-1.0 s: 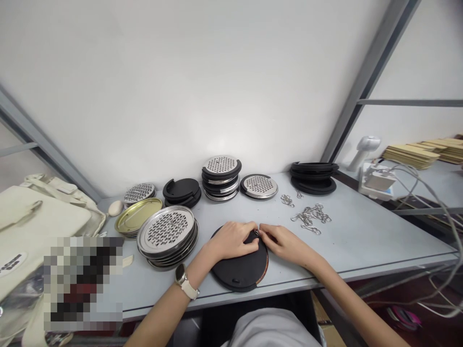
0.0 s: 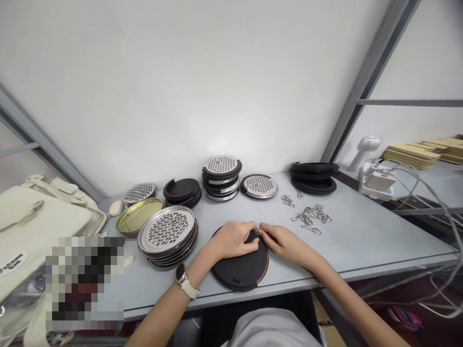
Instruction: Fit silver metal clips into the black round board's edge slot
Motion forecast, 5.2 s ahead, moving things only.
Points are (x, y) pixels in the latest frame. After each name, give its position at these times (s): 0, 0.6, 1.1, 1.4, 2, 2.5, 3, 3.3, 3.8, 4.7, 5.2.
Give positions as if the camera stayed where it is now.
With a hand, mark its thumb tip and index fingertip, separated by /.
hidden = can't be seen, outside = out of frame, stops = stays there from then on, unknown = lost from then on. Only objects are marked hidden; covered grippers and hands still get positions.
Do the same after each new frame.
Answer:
left hand: (255, 241)/(252, 239) (256, 241)/(252, 239) (255, 240)/(252, 238) (256, 240)/(251, 238) (255, 240)/(253, 236) (253, 234)/(251, 228) (254, 240)/(253, 236) (255, 240)/(253, 232) (257, 240)/(253, 235) (254, 241)/(253, 237) (256, 241)/(254, 232)

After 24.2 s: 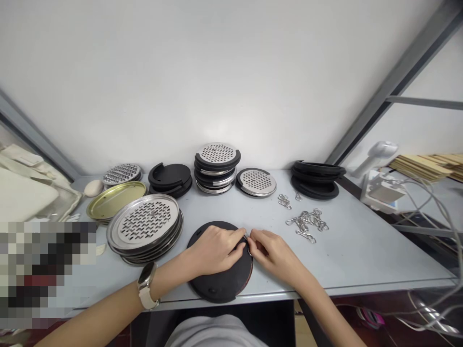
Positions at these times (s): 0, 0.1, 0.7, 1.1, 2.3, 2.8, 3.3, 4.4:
left hand: (241, 246)/(246, 235) (242, 245)/(246, 235) (242, 245)/(246, 235) (237, 236)/(240, 234) (242, 245)/(242, 237) (242, 246)/(242, 239) (243, 246)/(241, 241) (241, 243)/(241, 243)

